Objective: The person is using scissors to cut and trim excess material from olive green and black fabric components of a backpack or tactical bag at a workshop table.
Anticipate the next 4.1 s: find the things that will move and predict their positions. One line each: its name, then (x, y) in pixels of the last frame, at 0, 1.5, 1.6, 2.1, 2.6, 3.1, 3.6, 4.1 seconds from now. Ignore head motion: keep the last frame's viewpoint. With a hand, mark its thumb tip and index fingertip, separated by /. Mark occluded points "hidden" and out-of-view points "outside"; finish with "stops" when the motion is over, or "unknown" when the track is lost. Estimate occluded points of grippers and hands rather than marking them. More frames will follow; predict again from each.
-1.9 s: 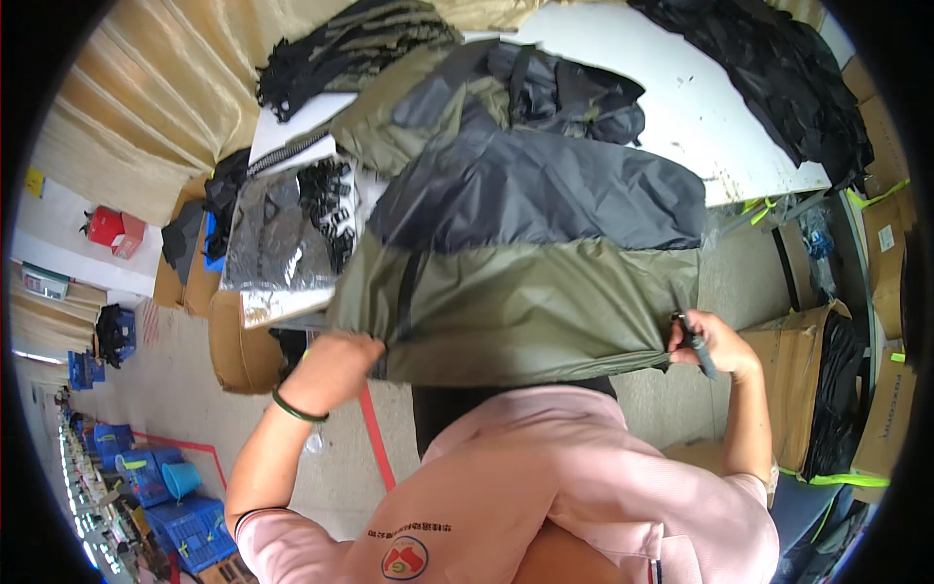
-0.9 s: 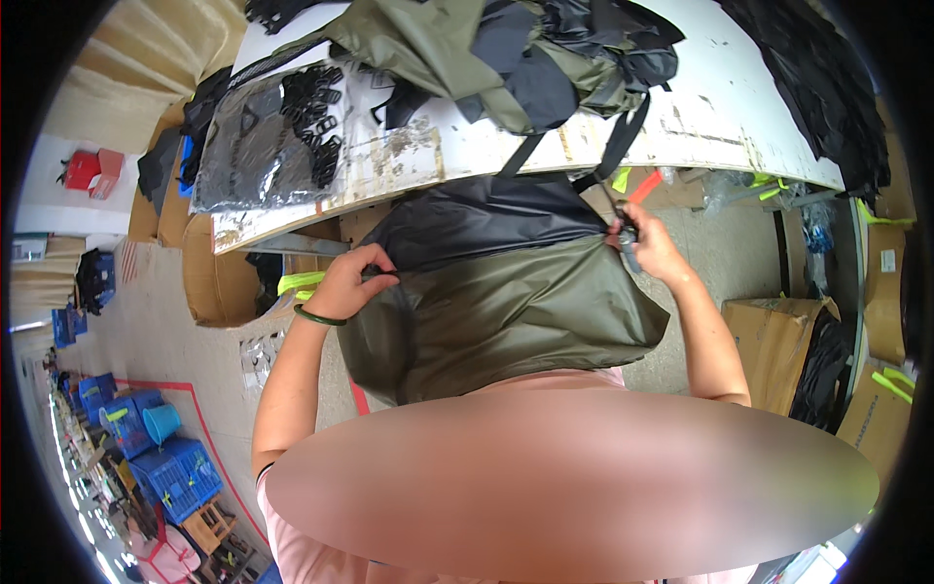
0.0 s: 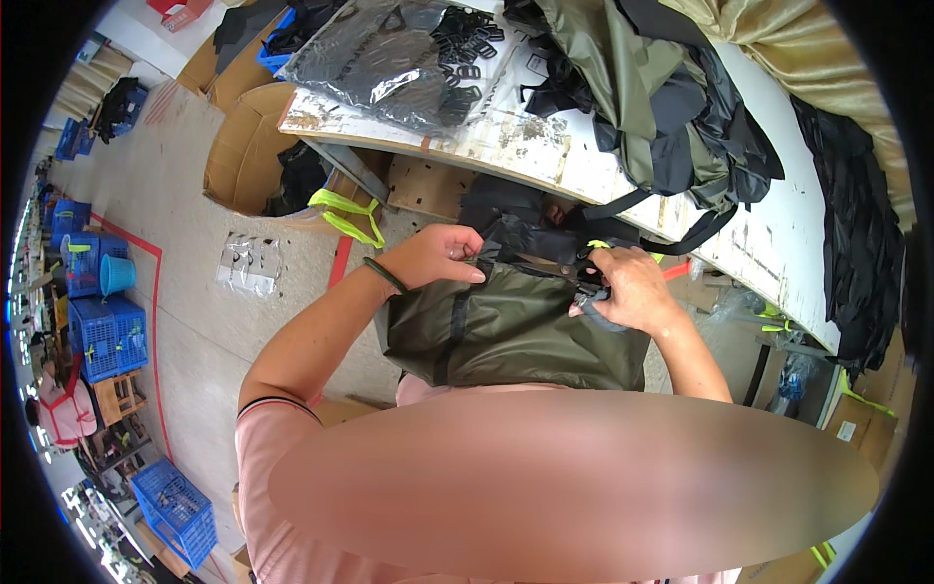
black scissors with gray handle: (572, 274) (578, 284) (576, 282) (572, 286) (659, 351) (643, 381) (626, 382) (649, 373)
olive and black bag panel: (514, 314) (516, 319) (515, 319) (512, 322) (533, 267) (530, 260) (516, 266) (518, 263)
left hand: (481, 281)/(479, 262) (494, 287)/(492, 269) (497, 289)/(492, 269) (496, 292)/(489, 270) (502, 184)/(491, 169) (555, 360)/(576, 339) (573, 356)/(566, 358) (557, 333)/(553, 339)
right hand: (580, 311)/(603, 268) (580, 315)/(605, 278) (577, 316)/(602, 278) (580, 317)/(600, 288) (636, 366)/(653, 353) (624, 395)/(633, 379) (609, 395)/(621, 381) (636, 386)/(659, 378)

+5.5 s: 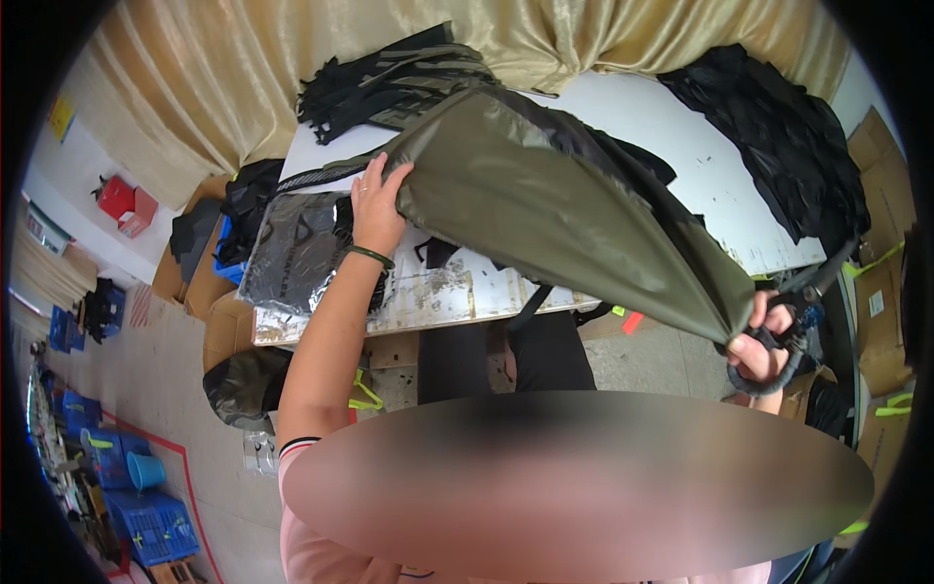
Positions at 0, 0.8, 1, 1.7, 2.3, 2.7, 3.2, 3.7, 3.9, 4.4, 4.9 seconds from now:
black scissors with gray handle: (790, 312) (693, 405) (685, 384) (625, 369) (616, 355) (512, 386) (491, 391) (546, 377) (593, 392) (622, 441) (622, 440)
olive and black bag panel: (562, 204) (537, 399) (540, 404) (519, 411) (502, 431) (486, 438) (482, 441) (481, 435) (476, 407) (497, 406) (518, 398)
left hand: (398, 201)/(406, 170) (457, 476)/(464, 459) (462, 396)/(468, 378) (457, 400)/(452, 389) (427, 423)/(431, 403) (432, 406)/(434, 394) (435, 404)/(439, 394) (425, 383)/(429, 374) (418, 345)/(422, 335) (409, 348)/(404, 332) (563, 462)/(568, 453)
right hand: (736, 344)/(763, 332) (685, 414)/(693, 408) (668, 392)/(674, 386) (613, 388)/(621, 378) (613, 382)/(618, 369) (527, 416)/(542, 372) (504, 417)/(518, 376) (546, 402)/(562, 373) (582, 423)/(597, 395) (617, 457)/(613, 444) (614, 452)/(612, 441)

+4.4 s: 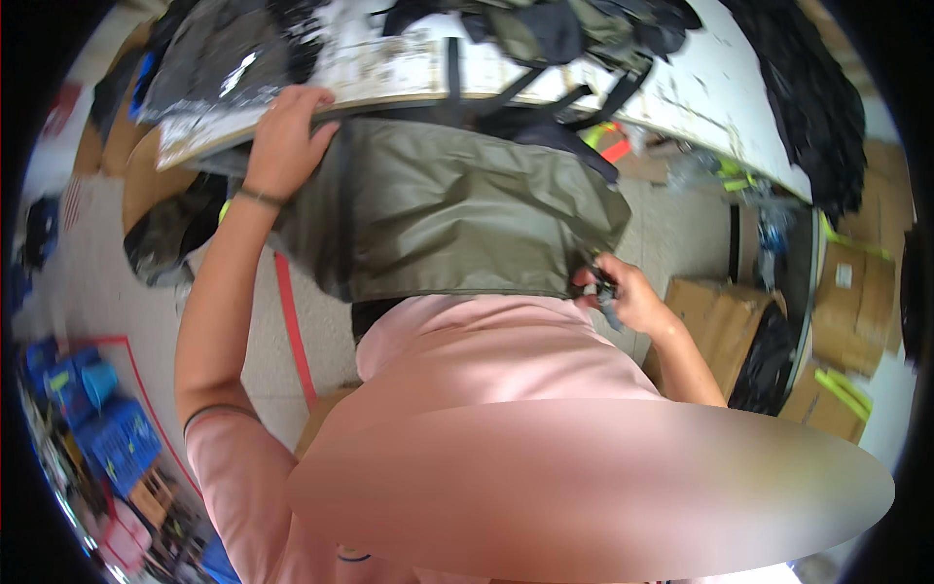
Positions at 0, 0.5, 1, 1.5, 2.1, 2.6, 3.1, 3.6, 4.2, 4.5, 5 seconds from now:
black scissors with gray handle: (600, 280) (602, 279) (601, 266) (611, 279) (616, 271) (625, 196) outside (834, 94) (779, 303) (720, 301) (654, 219)
olive and black bag panel: (452, 212) (461, 207) (450, 203) (441, 204) (422, 205) (143, 254) (162, 248) stops
olive and black bag panel: (540, 26) (540, 26) (540, 26) (540, 26) (540, 26) (540, 26) outside outside (719, 90) (659, 158) (502, 225)
left hand: (342, 130)/(338, 109) (531, 294)/(537, 283) (549, 283)/(553, 277) (556, 268)/(556, 261) (539, 261)/(541, 254) (73, 209)/(70, 207) (234, 18)/outside outside (411, 3)/outside (318, 63)/(330, 58) (328, 213)/(326, 199)
right hand: (592, 299)/(589, 283) (591, 292)/(591, 278) (578, 287)/(591, 276) (622, 301)/(641, 279) (610, 295)/(637, 276) (607, 222)/(633, 207) outside/(574, 1) (762, 87)/(795, 89) (727, 344)/(746, 312) (689, 322)/(703, 310) (634, 230)/(640, 221)

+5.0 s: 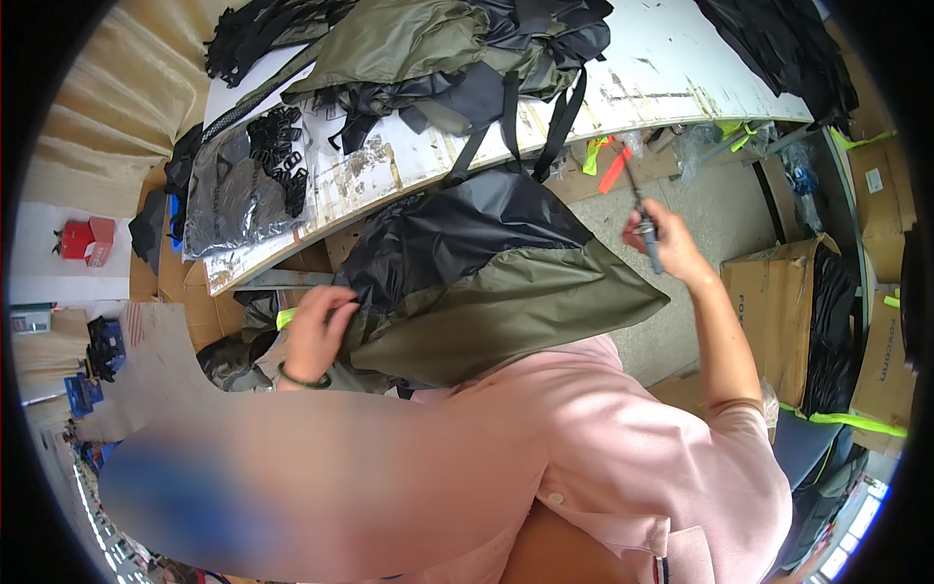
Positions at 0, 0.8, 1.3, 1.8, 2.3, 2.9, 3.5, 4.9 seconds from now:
black scissors with gray handle: (644, 222) (586, 200) (601, 193) (512, 227) (444, 245) (474, 234) (542, 223) (468, 241)
olive and black bag panel: (489, 285) (486, 284) (474, 286) (448, 306) (427, 318) (432, 318) (439, 297) (424, 313)
left hand: (349, 311)/(345, 301) (390, 326)/(381, 311) (371, 292)/(355, 281) (389, 298)/(377, 288) (393, 293)/(389, 274) (391, 291)/(392, 273) (373, 275)/(381, 255) (374, 295)/(384, 272)
right hand: (628, 241)/(631, 229) (575, 233)/(578, 214) (598, 219)/(600, 205) (520, 256)/(530, 205) (472, 273)/(467, 219) (486, 258)/(489, 218) (533, 258)/(553, 219) (483, 267)/(486, 218)

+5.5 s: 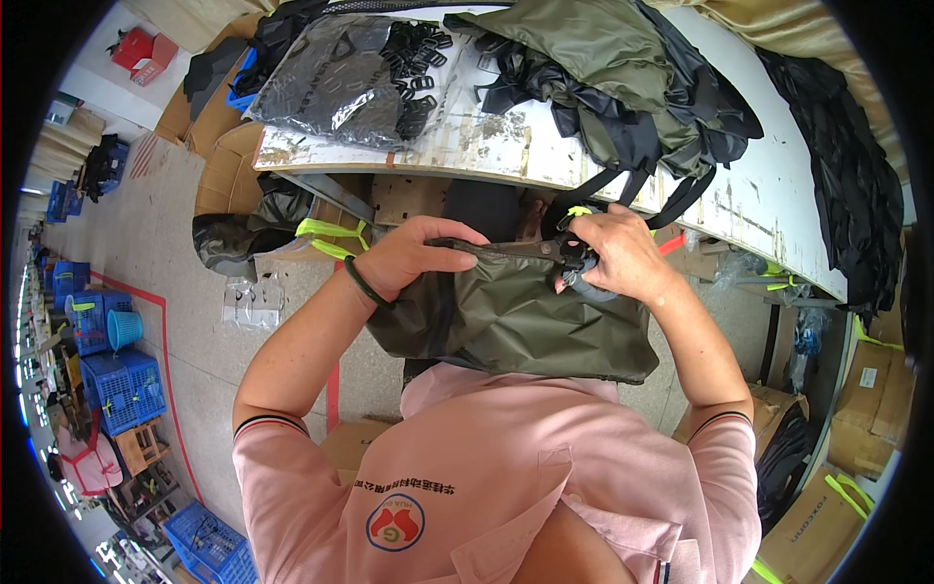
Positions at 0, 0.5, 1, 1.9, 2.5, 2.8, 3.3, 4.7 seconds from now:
black scissors with gray handle: (559, 254) (553, 250) (558, 248) (650, 378) (648, 356) (639, 362) (667, 341) (860, 348)
olive and black bag panel: (511, 310) (512, 310) (512, 310) (521, 255) (522, 267) (521, 271) (503, 282) (229, 244)
olive and black bag panel: (601, 55) (601, 55) (601, 55) (601, 55) (601, 55) (601, 55) (601, 55) (664, 168)
left hand: (471, 266)/(487, 249) (478, 261)/(492, 249) (483, 262)/(499, 248) (492, 160)/(494, 147) (574, 362)/(591, 354) (577, 353)/(586, 351) (471, 311)/(484, 312) (525, 80)/(497, 36)
right hand: (565, 287)/(587, 242) (563, 284)/(586, 242) (566, 273)/(592, 238) (629, 382)/(640, 366) (630, 370)/(637, 360) (616, 379)/(631, 368) (646, 366)/(673, 340) (808, 367)/(828, 339)

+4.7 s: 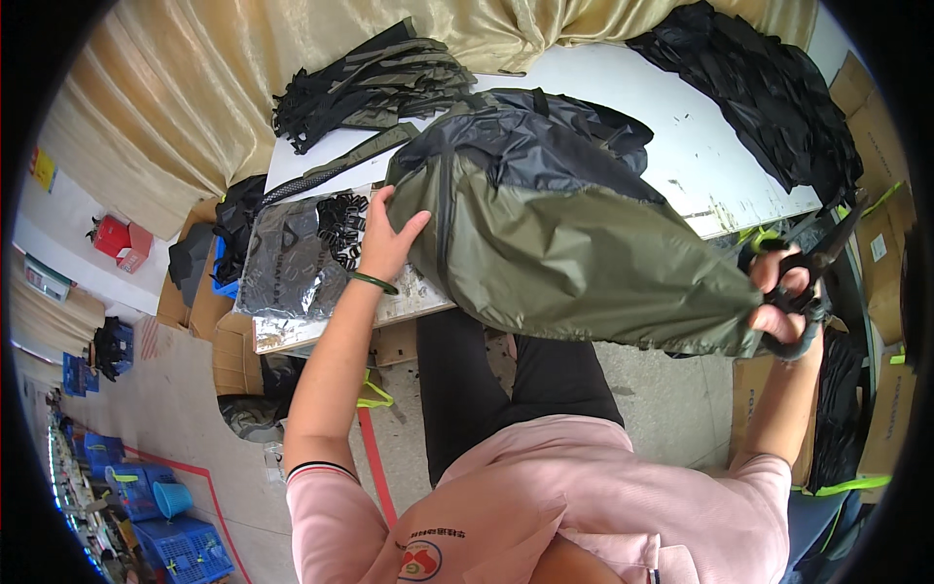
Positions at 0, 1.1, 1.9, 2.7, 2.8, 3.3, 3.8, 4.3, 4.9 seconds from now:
black scissors with gray handle: (806, 274) (592, 359) (661, 314) (506, 354) (503, 355) (526, 348) (630, 390) (624, 405) (650, 400)
olive and black bag panel: (555, 241) (516, 386) (533, 393) (489, 410) (488, 410) (490, 414) (495, 380) (520, 383) (519, 368)
left hand: (429, 218)/(394, 189) (427, 384)/(423, 368) (436, 401)/(430, 386) (446, 382)/(433, 372) (446, 384)/(437, 371) (448, 383)/(437, 373) (440, 312)/(431, 304) (481, 359)/(476, 336) (580, 421)/(595, 405)
right hand: (751, 335)/(771, 290) (594, 371)/(590, 353) (646, 327)/(656, 315) (523, 385)/(525, 339) (520, 385)/(523, 339) (538, 366)/(543, 334) (623, 418)/(626, 395) (619, 425)/(616, 411) (642, 422)/(657, 390)

